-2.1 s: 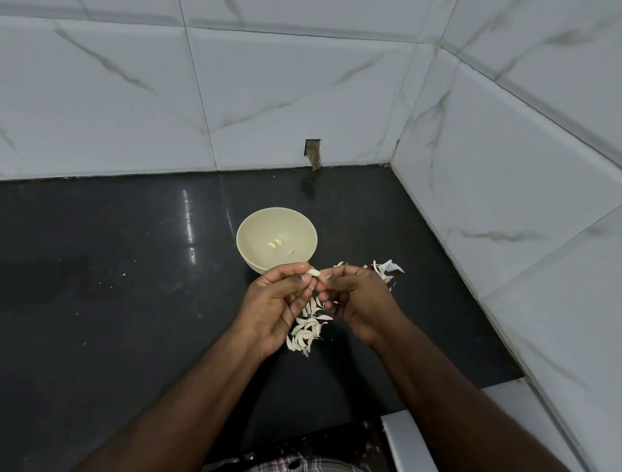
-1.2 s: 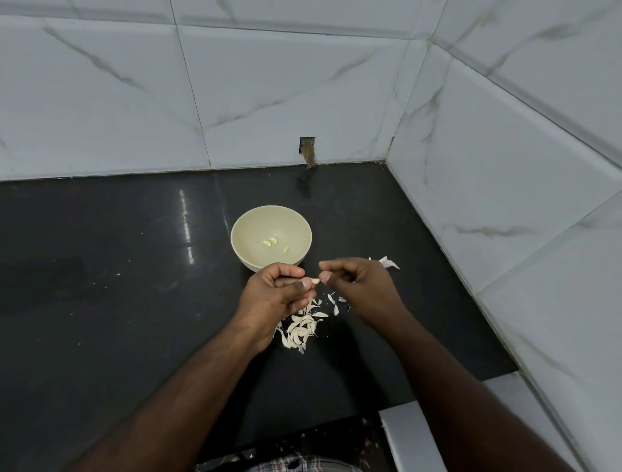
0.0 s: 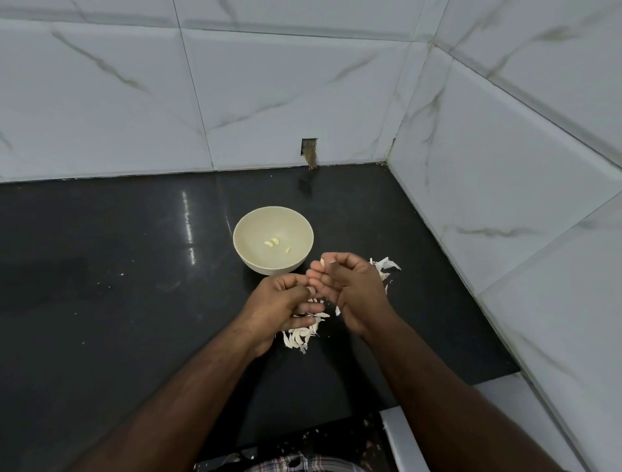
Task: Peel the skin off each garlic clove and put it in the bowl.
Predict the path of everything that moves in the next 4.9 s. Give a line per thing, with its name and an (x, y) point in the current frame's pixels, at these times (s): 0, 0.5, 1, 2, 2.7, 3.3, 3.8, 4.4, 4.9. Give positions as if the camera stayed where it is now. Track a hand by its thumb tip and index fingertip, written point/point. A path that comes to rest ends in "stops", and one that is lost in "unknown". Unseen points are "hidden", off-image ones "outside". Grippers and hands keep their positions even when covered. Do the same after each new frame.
small garlic clove: (323, 263) (309, 280) (304, 279) (302, 275) (284, 260) (267, 247) stops
small garlic clove: hidden hidden hidden hidden (309, 316) (300, 304) (305, 292) (312, 294) (315, 293)
left hand: (311, 292)/(321, 289) (305, 280)/(309, 281) (303, 273)/(310, 276) (296, 270)/(298, 273) (282, 260)/(286, 259) (287, 310)/(290, 308) (301, 297)/(304, 287) (311, 298)/(314, 290) (313, 297)/(314, 288)
right hand: (326, 261)/(322, 260) (319, 274)/(314, 265) (308, 287)/(305, 273) (318, 282)/(309, 280) (307, 321)/(302, 313) (303, 306)/(305, 305) (307, 295)/(307, 292) (318, 298)/(316, 299) (320, 295)/(320, 297)

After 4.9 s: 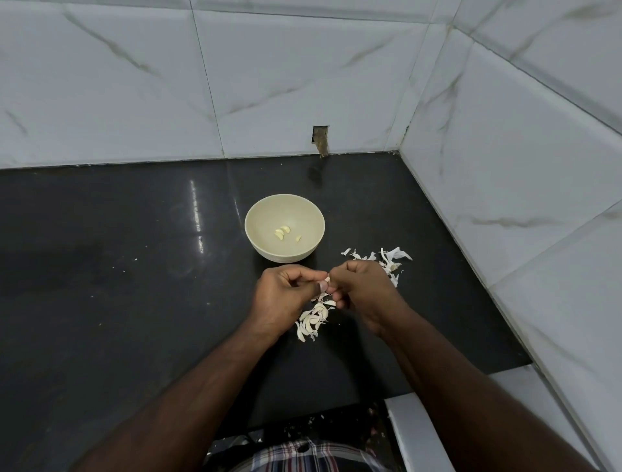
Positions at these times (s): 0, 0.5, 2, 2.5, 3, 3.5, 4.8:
small garlic clove: (327, 280) (324, 280) (322, 272) (326, 266) (319, 268) (318, 270) (327, 263)
left hand: (324, 285)/(326, 276) (321, 280)/(313, 273) (318, 272)/(321, 273) (321, 279)/(327, 269) (317, 272)/(322, 262) (319, 272)/(319, 265) (320, 268)/(319, 271)
right hand: (331, 283)/(332, 285) (326, 281)/(319, 272) (321, 279)/(323, 270) (324, 275)/(328, 269) (328, 270)/(323, 265) (322, 274)/(320, 276) (328, 267)/(325, 260)

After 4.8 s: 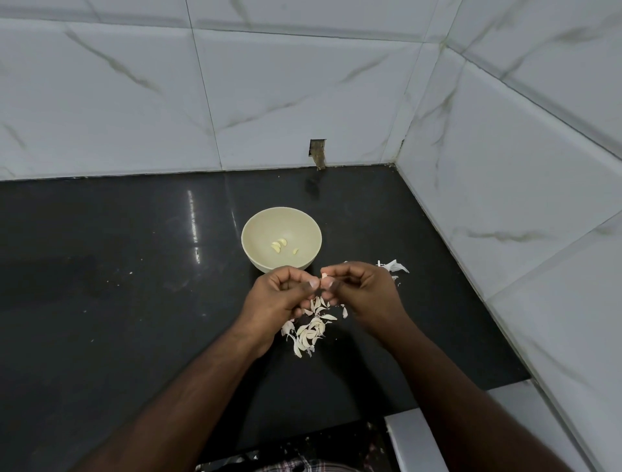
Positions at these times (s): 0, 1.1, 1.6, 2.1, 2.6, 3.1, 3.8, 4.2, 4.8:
small garlic clove: (324, 277) (322, 279) (318, 283) (321, 285) (320, 288) (318, 291) (320, 287) (322, 285) (322, 282)
right hand: (326, 282)/(322, 275) (324, 283)/(324, 277) (326, 289)/(323, 285) (329, 291)/(324, 285) (323, 291)/(322, 285) (322, 294)/(322, 288) (357, 281)/(354, 280) (323, 292)/(316, 279) (318, 289)/(321, 286)

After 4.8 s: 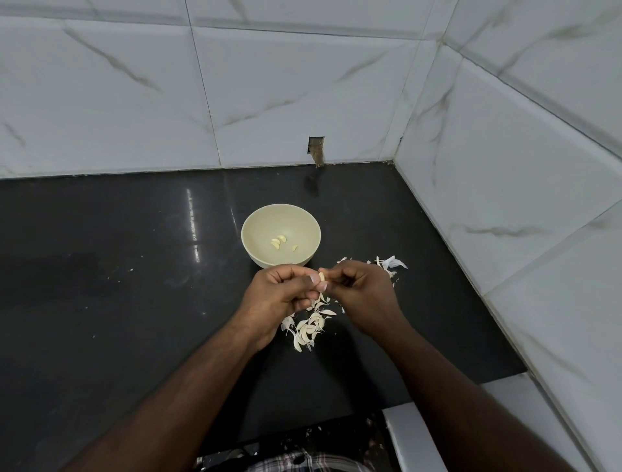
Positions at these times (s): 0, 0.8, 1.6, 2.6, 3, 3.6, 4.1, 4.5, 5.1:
right hand: (317, 285)/(320, 281) (323, 280)/(321, 279) (328, 281)/(325, 283) (328, 286)/(329, 293) (353, 272)/(351, 279) (322, 281)/(320, 279) (325, 292)/(322, 289) (320, 276)/(314, 280) (322, 280)/(320, 281)

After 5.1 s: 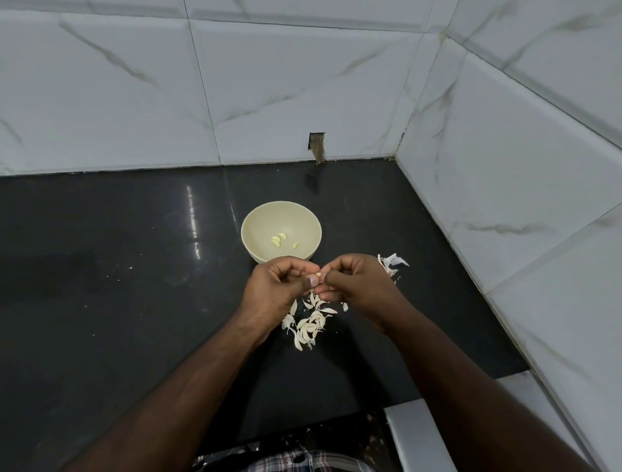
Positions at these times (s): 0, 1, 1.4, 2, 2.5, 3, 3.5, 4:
right hand: (323, 278)/(321, 279) (365, 257)/(354, 256) (324, 267)/(322, 267) (325, 278)/(323, 279) (325, 270)/(322, 273) (326, 268)/(323, 274) (359, 270)/(353, 267) (366, 271)/(355, 266)

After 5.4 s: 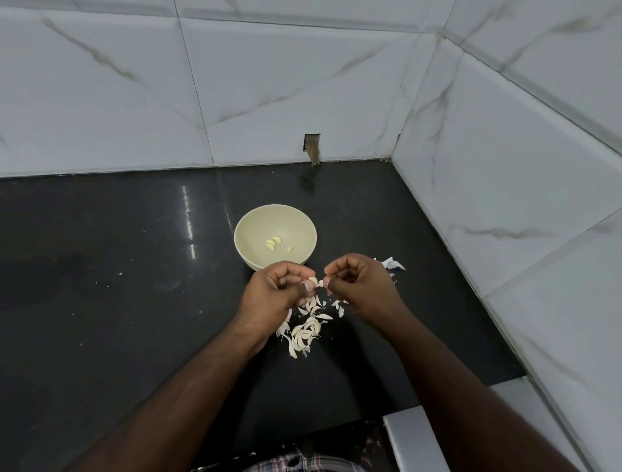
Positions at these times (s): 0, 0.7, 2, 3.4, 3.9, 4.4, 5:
small garlic clove: (314, 281) (316, 280) (316, 285) (317, 274) (306, 276) (279, 251) hidden
left hand: (310, 285)/(313, 276) (312, 284)/(319, 275) (312, 289)/(317, 277) (313, 272)/(322, 271) (303, 275)/(305, 269) (279, 253)/(279, 241) (286, 296)/(288, 291)
right hand: (326, 282)/(327, 275) (319, 291)/(321, 276) (340, 281)/(332, 277) (316, 283)/(320, 282) (336, 278)/(319, 278) (332, 304)/(327, 308) (307, 315)/(299, 313)

